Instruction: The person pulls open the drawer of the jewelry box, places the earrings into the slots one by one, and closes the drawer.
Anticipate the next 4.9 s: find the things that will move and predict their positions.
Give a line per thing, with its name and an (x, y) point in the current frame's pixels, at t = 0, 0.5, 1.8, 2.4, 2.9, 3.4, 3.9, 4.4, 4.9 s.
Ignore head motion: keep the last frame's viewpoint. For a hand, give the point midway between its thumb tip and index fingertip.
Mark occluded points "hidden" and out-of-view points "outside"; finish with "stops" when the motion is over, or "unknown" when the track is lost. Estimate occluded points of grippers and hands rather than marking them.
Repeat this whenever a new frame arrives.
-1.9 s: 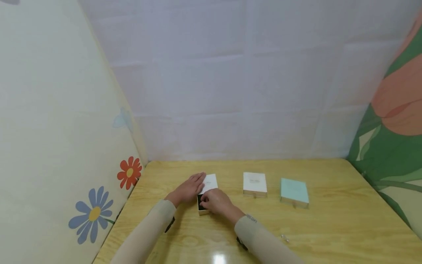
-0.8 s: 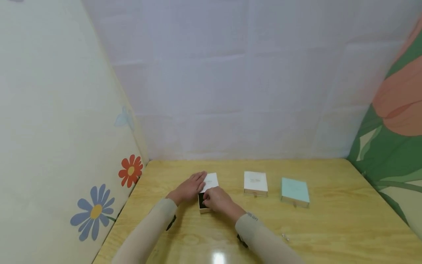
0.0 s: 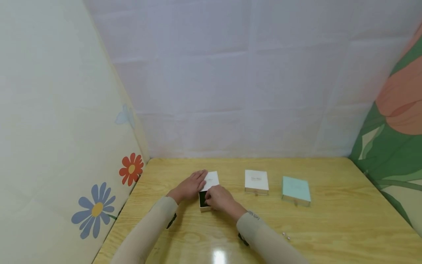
jewelry box drawer with black lining: (205, 202) (205, 202) (205, 202) (205, 202) (211, 200) (211, 200) (210, 196) (209, 193) (209, 192)
right hand: (208, 204) (208, 204) (209, 201) (212, 210) (212, 215) (213, 215) (211, 209) (210, 203) (210, 199)

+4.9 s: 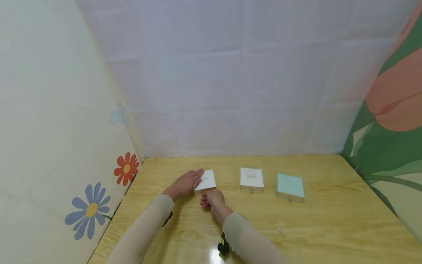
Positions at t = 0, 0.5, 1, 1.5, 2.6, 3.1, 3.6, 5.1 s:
left hand: (205, 177) (205, 177) (205, 176) (206, 175) (227, 172) unknown
right hand: (206, 198) (205, 197) (206, 197) (214, 195) (244, 192) (250, 192) (255, 191) (254, 193)

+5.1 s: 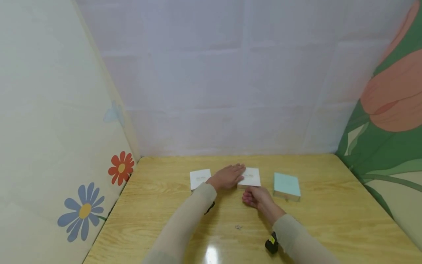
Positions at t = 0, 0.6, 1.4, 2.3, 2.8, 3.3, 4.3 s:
jewelry box drawer with black lining: (249, 187) (249, 188) (249, 190) (249, 191) (249, 192) (250, 194) (250, 195)
right hand: (250, 193) (250, 195) (250, 198) (251, 203) (251, 206) (252, 208) (253, 212)

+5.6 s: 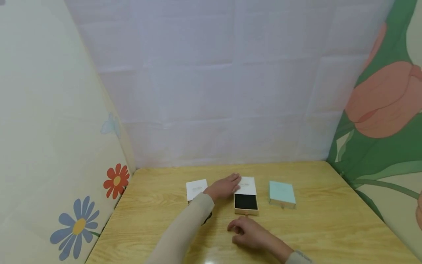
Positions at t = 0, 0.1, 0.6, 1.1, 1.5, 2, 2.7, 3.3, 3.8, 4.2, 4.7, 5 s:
silver star earring: (233, 232) (233, 232) (233, 232) (235, 235) (235, 234) (232, 230) (236, 210) (247, 202) stops
right hand: (234, 239) (234, 239) (238, 239) (239, 238) (238, 237) (236, 233) (242, 214) (252, 204) stops

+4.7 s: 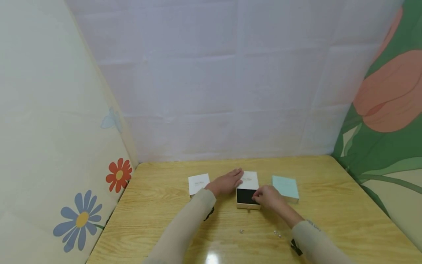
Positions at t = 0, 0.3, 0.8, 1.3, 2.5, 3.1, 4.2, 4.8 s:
right hand: (257, 202) (256, 202) (256, 202) (256, 203) (243, 232) (245, 238) (242, 234) (241, 235)

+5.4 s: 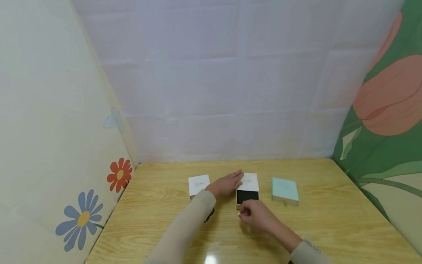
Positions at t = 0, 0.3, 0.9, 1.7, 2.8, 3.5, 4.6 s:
silver star earring: (240, 214) (243, 201) (244, 197) (243, 196) (243, 196) (243, 198) hidden
right hand: (244, 219) (248, 207) (249, 201) (248, 200) (248, 200) (247, 201) (249, 206)

